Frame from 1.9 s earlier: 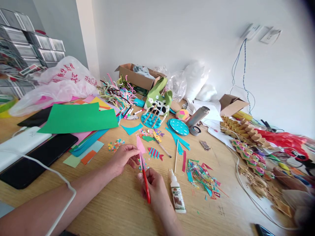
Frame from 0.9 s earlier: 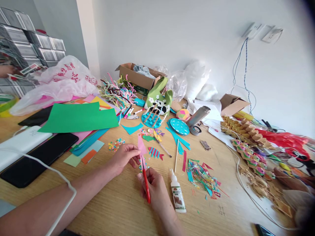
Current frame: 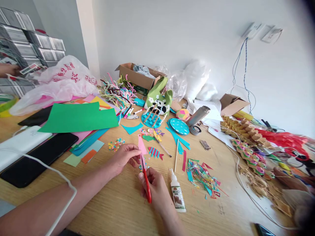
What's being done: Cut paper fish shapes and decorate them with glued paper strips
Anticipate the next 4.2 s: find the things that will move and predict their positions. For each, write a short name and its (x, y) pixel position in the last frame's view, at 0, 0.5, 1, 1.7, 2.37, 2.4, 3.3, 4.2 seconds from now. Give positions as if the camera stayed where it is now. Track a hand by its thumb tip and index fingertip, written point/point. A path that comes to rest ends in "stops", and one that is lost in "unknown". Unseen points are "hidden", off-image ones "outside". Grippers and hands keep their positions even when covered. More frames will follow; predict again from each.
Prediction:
red-handled scissors: (146, 180) (157, 183) (157, 190) (154, 193) (153, 195) (153, 195) (152, 194) (154, 180)
pink paper piece: (142, 147) (141, 150) (142, 155) (143, 166) (145, 168) (144, 168) (145, 168) (144, 150)
left hand: (144, 151)/(141, 156) (142, 151)/(138, 154) (143, 157)/(139, 160) (145, 169)/(140, 169) (145, 173)/(141, 173) (145, 173)/(141, 173) (144, 173)/(140, 172) (145, 153)/(142, 157)
right hand: (136, 172)/(144, 180) (146, 182)/(157, 187) (147, 188)/(156, 192) (143, 192)/(154, 196) (142, 197)/(154, 197) (142, 197)/(154, 197) (141, 197)/(154, 197) (143, 175)/(149, 184)

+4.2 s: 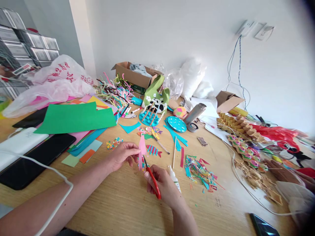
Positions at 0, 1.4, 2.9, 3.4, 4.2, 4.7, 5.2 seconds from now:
red-handled scissors: (152, 177) (147, 175) (148, 174) (144, 178) stops
pink paper piece: (142, 147) (143, 147) (137, 142) (138, 142) (140, 144) stops
left hand: (143, 151)/(140, 155) (144, 152)/(140, 157) (137, 144)/(135, 147) (139, 145)/(136, 148) (141, 148)/(138, 152) (142, 149)/(139, 154) (143, 150)/(140, 154)
right hand: (142, 172)/(148, 180) (140, 167)/(143, 176) (140, 166)/(144, 175) (135, 172)/(144, 178) stops

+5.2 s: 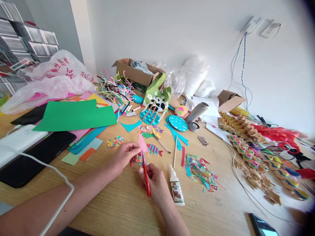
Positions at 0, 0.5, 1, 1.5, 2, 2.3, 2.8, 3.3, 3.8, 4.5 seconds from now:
red-handled scissors: (146, 175) (148, 174) (148, 174) (148, 174) (148, 174) (148, 174) (147, 175) (147, 175) (147, 174) (160, 172)
left hand: (144, 149)/(141, 153) (145, 150)/(142, 154) (145, 150)/(142, 155) (145, 150)/(141, 155) (145, 150)/(141, 155) (145, 150)/(141, 155) (145, 151)/(141, 156) (145, 151)/(141, 156) (145, 151)/(142, 155) (140, 144)/(137, 147)
right hand: (136, 170)/(144, 176) (138, 167)/(143, 176) (141, 166)/(142, 178) (140, 167)/(145, 181) (138, 169)/(145, 180) (139, 168)/(145, 179) (138, 169)/(145, 179) (136, 170)/(145, 179) (137, 169)/(145, 179) (155, 162)/(151, 174)

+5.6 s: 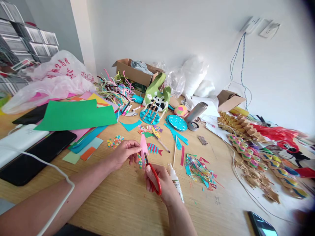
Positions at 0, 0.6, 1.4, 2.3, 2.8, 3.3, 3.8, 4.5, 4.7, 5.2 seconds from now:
red-handled scissors: (152, 176) (152, 175) (151, 174) (152, 175) (155, 178) (164, 179) (155, 183) stops
pink paper piece: (144, 146) (145, 148) (146, 149) (146, 149) (143, 149) (143, 151) (142, 159) (141, 161) stops
left hand: (144, 149)/(141, 152) (146, 152)/(142, 155) (145, 153)/(143, 156) (145, 153)/(143, 156) (144, 150)/(140, 154) (142, 152)/(139, 155) (141, 158)/(137, 161) (139, 160)/(136, 162) stops
right hand: (145, 166)/(147, 180) (145, 166)/(145, 178) (143, 166)/(146, 177) (143, 166)/(145, 177) (147, 171)/(150, 183) (163, 173)/(153, 187) (148, 179)/(149, 192) (146, 183)/(149, 195) stops

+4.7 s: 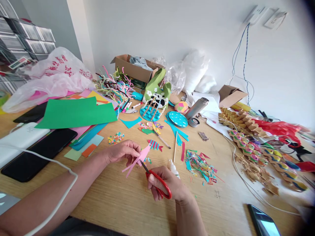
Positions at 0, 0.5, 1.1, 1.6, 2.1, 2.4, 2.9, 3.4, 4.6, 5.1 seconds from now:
red-handled scissors: (155, 180) (156, 180) (156, 183) (156, 184) (156, 183) (156, 183) (156, 181) (155, 180) (158, 175) (159, 165)
pink paper piece: (142, 156) (143, 158) (142, 161) (141, 162) (141, 161) (142, 160) (142, 160) (142, 159) (142, 158) (146, 147)
left hand: (140, 155)/(137, 157) (140, 157)/(137, 159) (139, 161)/(136, 163) (138, 161)/(136, 164) (138, 162)/(136, 164) (137, 163)/(138, 165) (138, 162)/(140, 166) (140, 161)/(139, 165) (141, 164)/(141, 165) (148, 154)/(146, 156)
right hand: (147, 178)/(150, 190) (148, 178)/(150, 190) (150, 177)/(149, 195) (152, 175)/(149, 198) (151, 174)/(148, 197) (151, 173)/(148, 196) (150, 172)/(148, 192) (149, 173)/(149, 191) (153, 167)/(151, 184) (144, 164)/(150, 162)

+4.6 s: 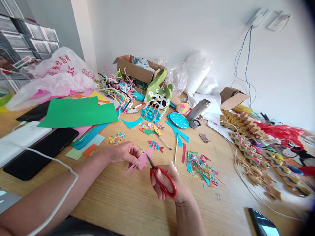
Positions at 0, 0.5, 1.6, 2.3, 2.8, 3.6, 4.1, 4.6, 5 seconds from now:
red-handled scissors: (159, 177) (160, 166) (153, 180) (152, 182) (155, 181) (157, 182) (156, 183) stops
pink paper piece: (143, 159) (147, 148) (144, 142) (146, 150) (145, 149) (146, 158) (146, 162) stops
left hand: (142, 165)/(142, 166) (149, 155)/(147, 157) (144, 146)/(141, 151) (145, 153)/(144, 159) (143, 151)/(143, 157) (144, 159)/(143, 168) (143, 161)/(138, 169) (147, 162)/(141, 167) (148, 160)/(142, 166)
right hand: (154, 169)/(152, 185) (145, 165)/(151, 163) (145, 177)/(158, 183) (142, 183)/(156, 186) (144, 182)/(158, 185) (145, 182)/(156, 190) (144, 184)/(156, 192) stops

